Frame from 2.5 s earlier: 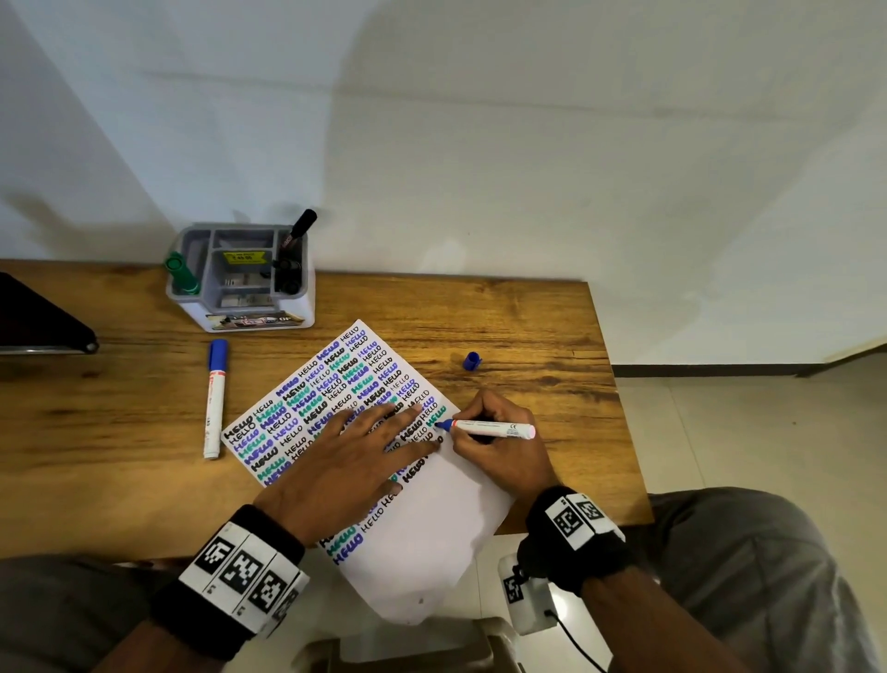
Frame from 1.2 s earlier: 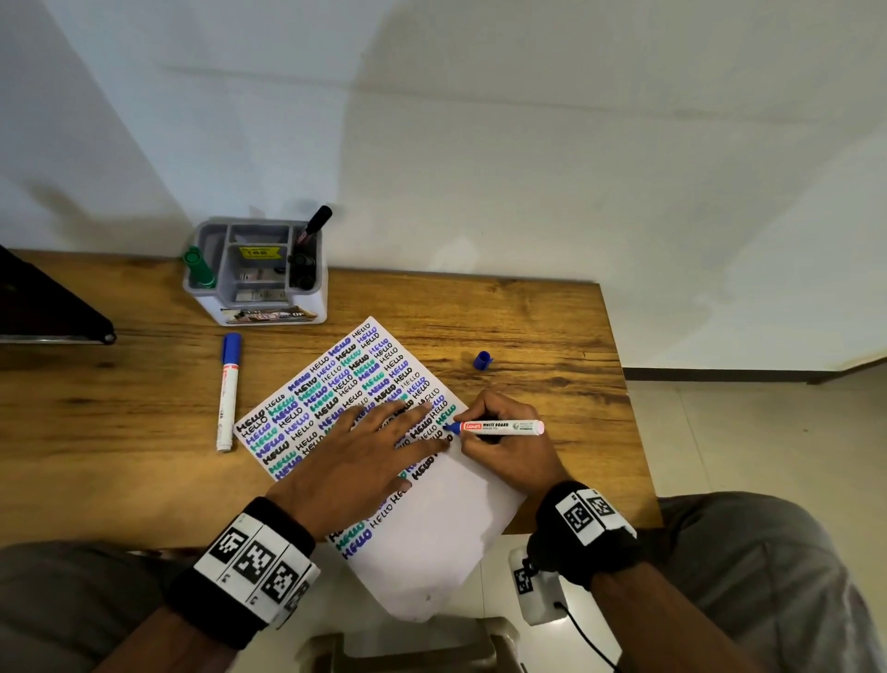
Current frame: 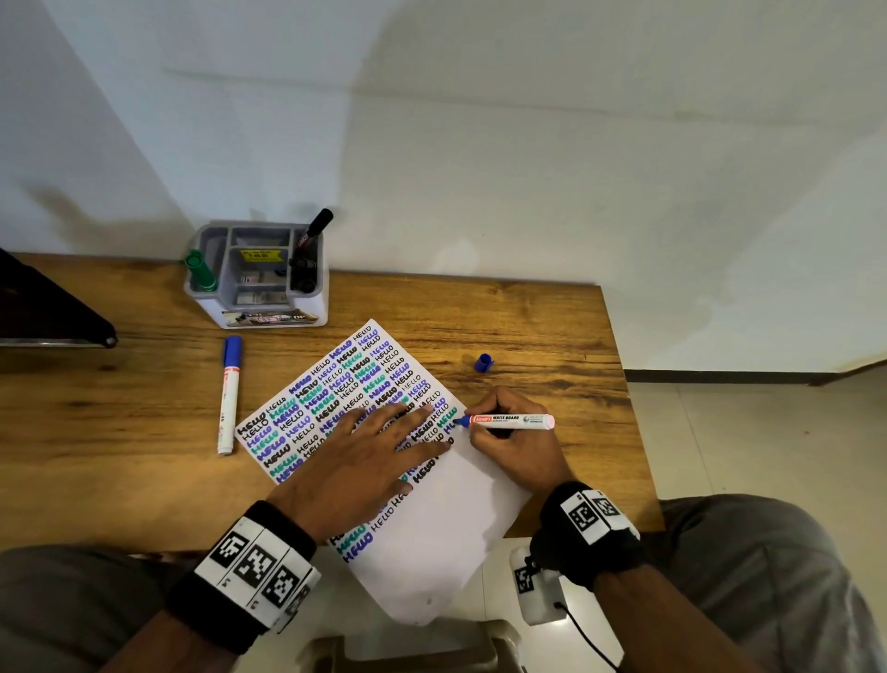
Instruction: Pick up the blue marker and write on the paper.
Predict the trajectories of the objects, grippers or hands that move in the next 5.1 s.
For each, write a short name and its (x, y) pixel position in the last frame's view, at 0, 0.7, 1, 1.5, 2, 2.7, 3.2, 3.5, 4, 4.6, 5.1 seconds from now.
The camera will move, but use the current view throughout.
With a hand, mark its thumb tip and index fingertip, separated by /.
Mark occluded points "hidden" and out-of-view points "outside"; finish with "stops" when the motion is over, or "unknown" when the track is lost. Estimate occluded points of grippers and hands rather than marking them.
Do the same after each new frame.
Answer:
blue marker with white barrel: (506, 422) (507, 424) (507, 420) (510, 421) (536, 398) (507, 356) (453, 388) (464, 381) (445, 384) (420, 382) (321, 263)
blue marker cap: (482, 362) (482, 362) (482, 362) (482, 362) (482, 362) (467, 364) (382, 393) (376, 385) (379, 390) (352, 391) (334, 333)
left hand: (408, 489)/(445, 440) (405, 492)/(441, 444) (405, 493)/(442, 445) (402, 495)/(440, 446) (404, 494)/(440, 445) (413, 440)/(429, 401) (397, 412)/(385, 396) (391, 405)/(379, 387) (393, 410)/(383, 391) (371, 403)/(364, 387) (274, 367)/(271, 345)
right hand: (474, 427)/(476, 425) (474, 428)/(480, 428) (476, 424)/(479, 423) (477, 423)/(485, 424) (501, 398)/(499, 398) (476, 364)/(485, 327) (419, 373)/(422, 337) (441, 370)/(423, 361) (415, 383)/(427, 380) (390, 377)/(408, 391) (324, 276)/(344, 298)

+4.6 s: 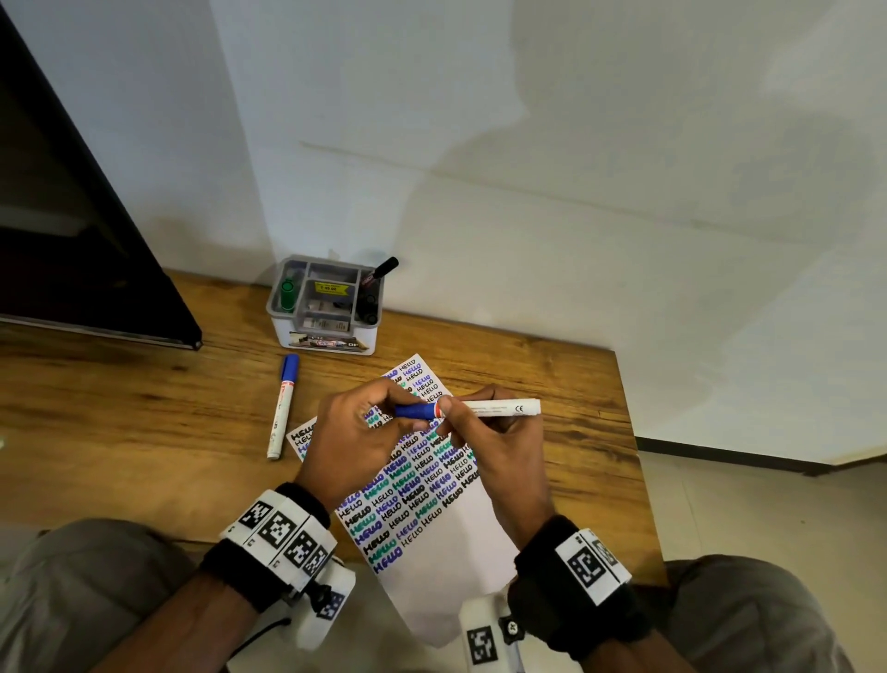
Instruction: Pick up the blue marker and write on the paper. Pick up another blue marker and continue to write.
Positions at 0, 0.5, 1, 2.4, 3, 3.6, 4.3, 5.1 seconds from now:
blue marker with white barrel: (478, 408) (419, 305) (309, 262) (276, 295) stops
blue marker with white barrel: (283, 407) (284, 397) (285, 388) (441, 416) (440, 426) (442, 425) (476, 406) (548, 387)
blue marker cap: (414, 411) (408, 361) hidden (272, 285) stops
blue marker cap: (290, 368) (287, 367) (284, 367) (456, 378) (433, 422) (430, 423) (424, 411) (533, 426)
left hand: (423, 426)/(422, 409) (340, 385)/(340, 365) (300, 395)/(269, 372) (425, 427)/(426, 384) (424, 417)/(425, 408) (426, 417)/(417, 421) (427, 415)/(430, 386) (441, 516)/(472, 461)
right hand: (447, 404)/(456, 419) (400, 313)/(409, 333) (321, 257)/(320, 251) (427, 404)/(440, 416) (418, 429)/(428, 439) (417, 430)/(448, 432) (435, 409)/(439, 410) (528, 377)/(537, 395)

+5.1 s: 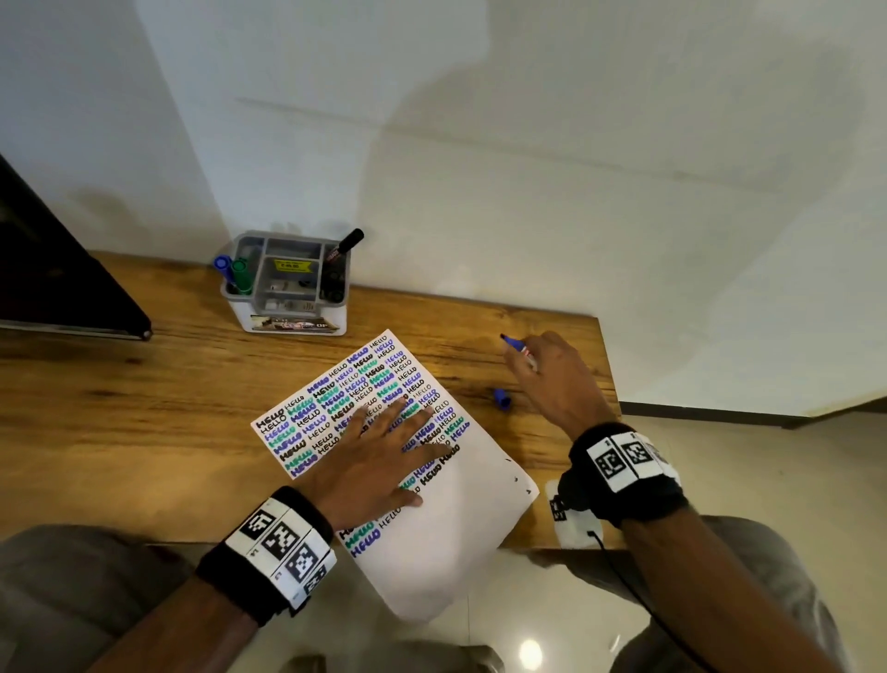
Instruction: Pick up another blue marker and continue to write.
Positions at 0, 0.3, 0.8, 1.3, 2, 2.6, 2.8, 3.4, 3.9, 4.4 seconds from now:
blue marker with white barrel: (529, 358) (566, 365) (505, 426) (482, 432) (479, 434) (481, 434) (480, 432) (488, 426) stops
white paper covered in HELLO words: (398, 472) (384, 462) (376, 464) (381, 457) stops
left hand: (423, 496)/(453, 439) (408, 484)/(437, 430) (396, 486)/(427, 427) (395, 491)/(426, 431) (399, 489)/(431, 430) stops
right hand: (508, 349)/(519, 367) (571, 338)/(569, 313) (467, 414)/(469, 432) (451, 434)/(455, 430) (449, 435)/(452, 434) (452, 437)/(456, 437) (451, 434)/(457, 434) (457, 431)/(462, 430) stops

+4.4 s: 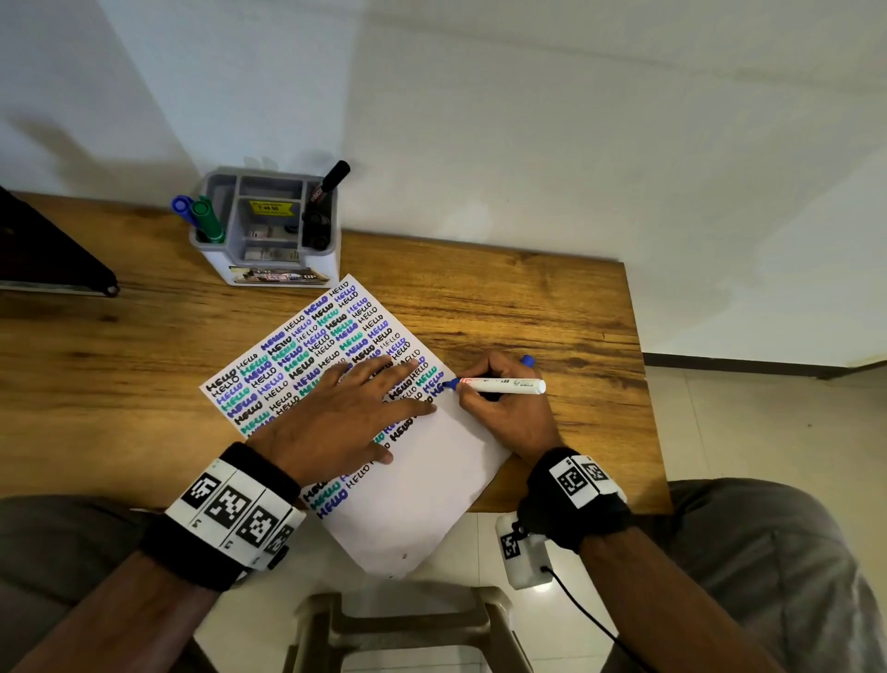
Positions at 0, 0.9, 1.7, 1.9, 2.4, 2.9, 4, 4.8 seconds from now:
blue marker with white barrel: (495, 384) (503, 382) (525, 369) (578, 344) (545, 362) (530, 397) (442, 481) (429, 478)
blue marker cap: (528, 361) (528, 361) (528, 361) (528, 361) (528, 368) (455, 437) (294, 533) (344, 558)
left hand: (394, 453)/(436, 397) (395, 453)/(437, 398) (395, 452)/(437, 397) (400, 450)/(439, 392) (419, 442)/(442, 376) (441, 413)/(447, 383) (303, 487)/(310, 445) (357, 514)/(356, 492)
right hand: (464, 388)/(468, 390) (469, 384)/(477, 387) (484, 369)/(487, 372) (538, 325)/(530, 318) (516, 377)/(521, 337) (459, 425)/(485, 349) (421, 513)/(430, 468) (407, 523)/(405, 480)

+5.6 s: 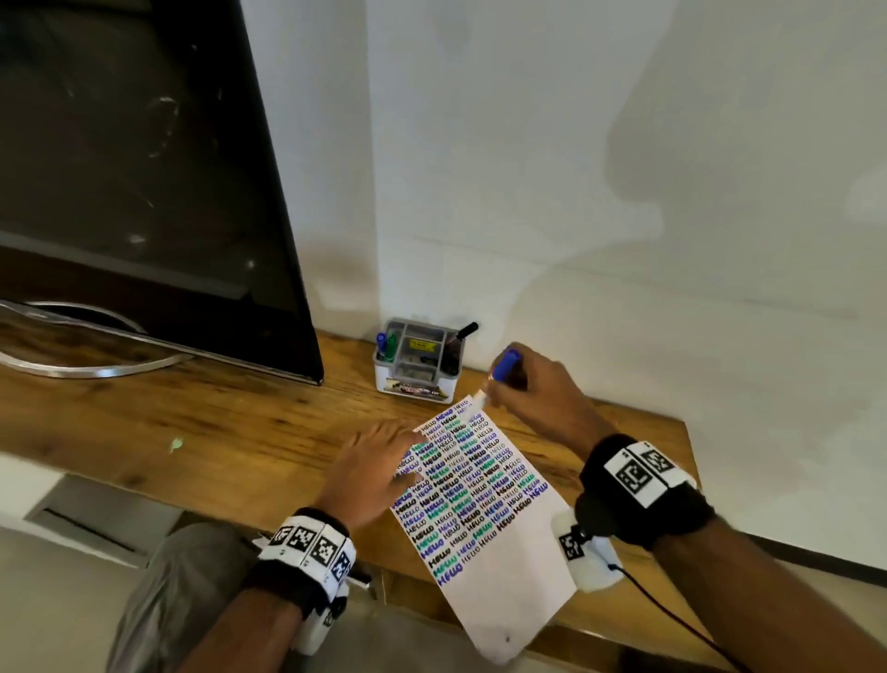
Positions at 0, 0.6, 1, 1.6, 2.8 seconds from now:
blue marker with white barrel: (491, 384) (398, 324) (385, 344) stops
blue marker cap: (506, 365) (410, 308) (384, 339) stops
white paper covered in HELLO words: (481, 519) (481, 519) (481, 516) (531, 499) (541, 478)
left hand: (425, 474)/(428, 433) (421, 491)/(427, 440) (421, 489)/(437, 441) (452, 528)/(470, 475) (454, 552)/(471, 498)
right hand: (488, 385)/(492, 380) (404, 320)/(401, 314) (478, 414)/(463, 403) (542, 496)/(546, 452) (551, 569)/(554, 514)

